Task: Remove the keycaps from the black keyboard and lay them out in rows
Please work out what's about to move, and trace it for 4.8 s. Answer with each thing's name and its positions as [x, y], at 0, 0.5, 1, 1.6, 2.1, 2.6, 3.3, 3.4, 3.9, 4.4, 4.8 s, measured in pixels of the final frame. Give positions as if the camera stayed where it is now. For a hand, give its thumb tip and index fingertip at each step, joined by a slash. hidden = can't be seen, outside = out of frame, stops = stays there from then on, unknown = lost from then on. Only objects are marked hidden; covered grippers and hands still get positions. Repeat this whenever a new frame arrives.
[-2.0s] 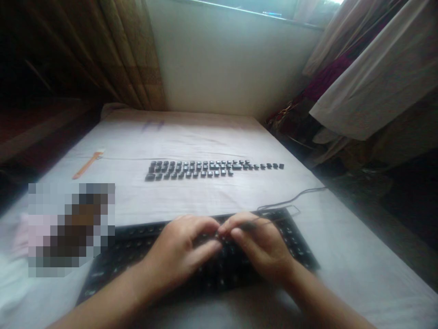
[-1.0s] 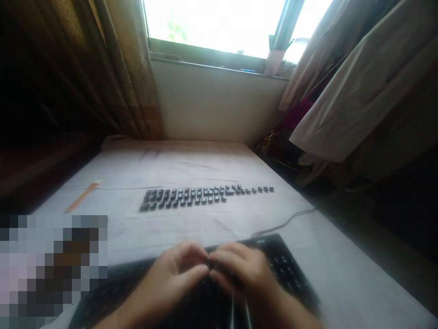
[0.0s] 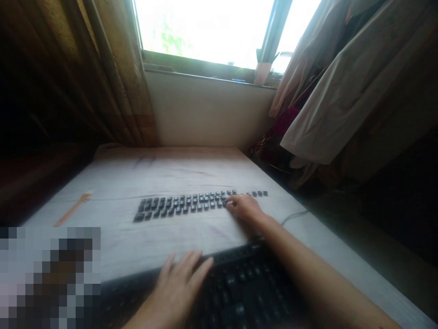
wire keycap puller: [235, 205] [243, 202] [268, 233] [249, 251] [246, 261] [244, 272] [242, 276] [243, 275] [247, 282] [249, 300] [252, 280]
large black Enter keycap: hidden hidden hidden [223, 286] [223, 286] [223, 286] [223, 286] [223, 286] [223, 286] [221, 290] [219, 275]
left hand: [193, 314]/[209, 261] outside/[211, 265] outside/[207, 264] [178, 299]/[185, 254] [169, 254]/[167, 260] [170, 254]/[168, 259] [170, 256]/[170, 259] [170, 256]/[169, 259] [172, 258]/[170, 261] [173, 258]/[169, 266] [173, 257]/[169, 266]
right hand: [228, 205]/[225, 202] [233, 202]/[231, 201] [261, 218]/[252, 243] [238, 263]/[232, 264] [233, 269]/[227, 271] [230, 281]/[225, 285] [230, 281]/[225, 286] [232, 282]/[225, 286] [235, 285]/[225, 287] [238, 297]/[227, 293] [239, 279]/[227, 278]

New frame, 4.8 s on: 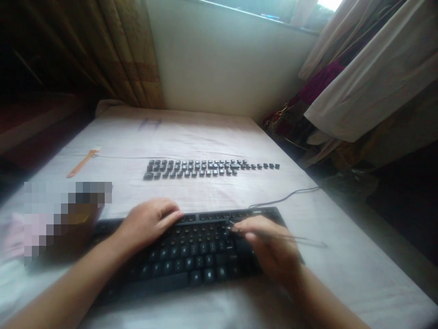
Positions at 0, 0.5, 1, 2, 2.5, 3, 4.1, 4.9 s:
wire keycap puller: [264, 235] [251, 248] [239, 244] [232, 240] [216, 236] [255, 178] [254, 173] [297, 194]
large black Enter keycap: [229, 228] [214, 231] [205, 231] [203, 231] [202, 228] [241, 175] [244, 172] [247, 174]
left hand: [182, 212]/[177, 219] [205, 253]/[211, 213] [202, 245]/[208, 222] [198, 225]/[198, 225] [200, 224]/[199, 226] [194, 216]/[196, 206] [191, 218]/[196, 210] [195, 233]/[196, 212]
right hand: [249, 233]/[239, 231] [231, 247]/[219, 242] [224, 245]/[213, 242] [221, 247]/[212, 252] [208, 239]/[204, 219] [243, 183]/[239, 172] [245, 177]/[241, 168] [296, 174]/[281, 194]

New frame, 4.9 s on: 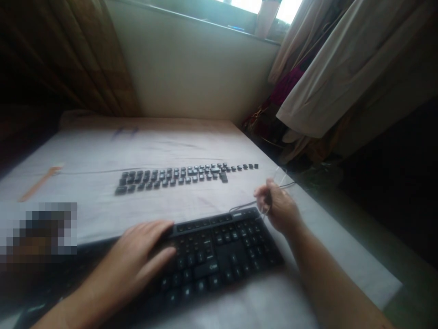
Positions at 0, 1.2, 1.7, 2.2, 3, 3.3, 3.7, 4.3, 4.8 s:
wire keycap puller: [269, 195] [234, 229] [225, 234] [235, 231] [236, 230] [235, 235] [250, 220] [231, 241] [221, 243]
small black keycap: hidden hidden hidden hidden hidden [219, 240] [222, 234] [192, 250] [185, 260]
left hand: [172, 249]/[174, 226] [173, 250]/[174, 227] [172, 250]/[174, 227] [173, 250]/[174, 227] [173, 250]/[175, 227] [172, 250]/[175, 227] [172, 250]/[175, 227] [187, 270]/[191, 236] [183, 260]/[189, 255]
right hand: [266, 176]/[256, 196] [223, 236]/[219, 240] [217, 234]/[215, 243] [227, 235]/[220, 238] [226, 234]/[219, 239] [227, 237]/[219, 242] [236, 227]/[231, 227] [214, 250]/[202, 251] [205, 253]/[193, 254]

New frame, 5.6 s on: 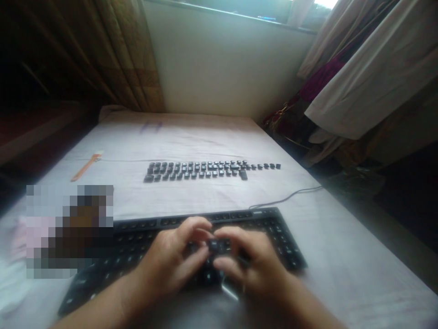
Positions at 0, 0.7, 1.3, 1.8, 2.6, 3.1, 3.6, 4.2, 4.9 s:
wire keycap puller: [231, 281] [256, 262] [258, 173] [258, 173] [288, 198] [272, 205] [271, 217] [265, 224] [273, 210]
small black keycap: [214, 247] [237, 227] [251, 172] stops
left hand: [205, 249]/[211, 230] [201, 245]/[208, 225] [198, 244]/[209, 219] [198, 244]/[209, 219] [203, 246]/[209, 218] [203, 248]/[210, 220] [203, 249]/[210, 221] [206, 248]/[210, 222] [195, 275]/[213, 220]
right hand: [217, 259]/[216, 240] [240, 231]/[235, 221] [253, 175]/[250, 171] [251, 175]/[248, 170] [284, 182]/[271, 202] [260, 214]/[256, 217] [260, 224]/[255, 227] [252, 228]/[248, 232] [262, 218]/[256, 223]

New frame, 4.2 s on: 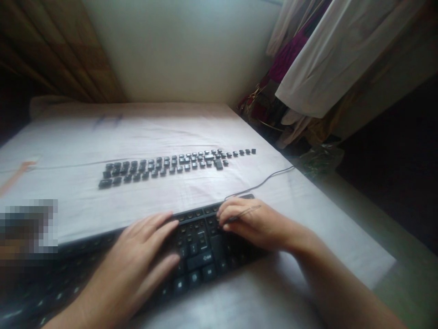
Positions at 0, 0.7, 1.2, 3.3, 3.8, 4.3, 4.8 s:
wire keycap puller: [236, 217] [242, 201] [237, 213] [243, 153] [240, 157] [252, 151] [262, 177]
small black keycap: hidden [225, 221] [207, 232] [234, 159] stops
left hand: [175, 255]/[179, 224] [168, 284]/[181, 223] [179, 267]/[181, 221] unknown
right hand: [224, 223]/[220, 228] [230, 212]/[226, 218] [221, 224]/[210, 228] [236, 160]/[235, 159] [233, 162]/[230, 159] [239, 150]/[238, 154] [261, 156]/[249, 181]

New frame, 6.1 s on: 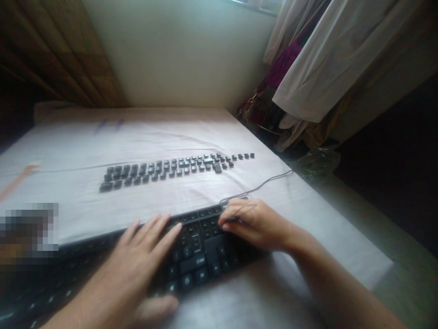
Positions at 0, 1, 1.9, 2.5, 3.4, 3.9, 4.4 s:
wire keycap puller: [235, 216] [248, 195] [230, 222] [209, 302] [255, 170] [244, 158] [247, 157]
small black keycap: hidden [227, 221] [215, 225] [186, 260] [236, 172] [235, 163] [237, 163]
left hand: [166, 290]/[183, 227] [165, 293]/[180, 227] [171, 299]/[180, 230] [183, 265]/[188, 257] [167, 251]/[173, 229] unknown
right hand: [224, 224]/[221, 229] [235, 203]/[232, 209] [221, 221]/[219, 223] [204, 274]/[186, 267] [237, 176]/[235, 172] [236, 163]/[237, 160] [239, 157]/[240, 155]

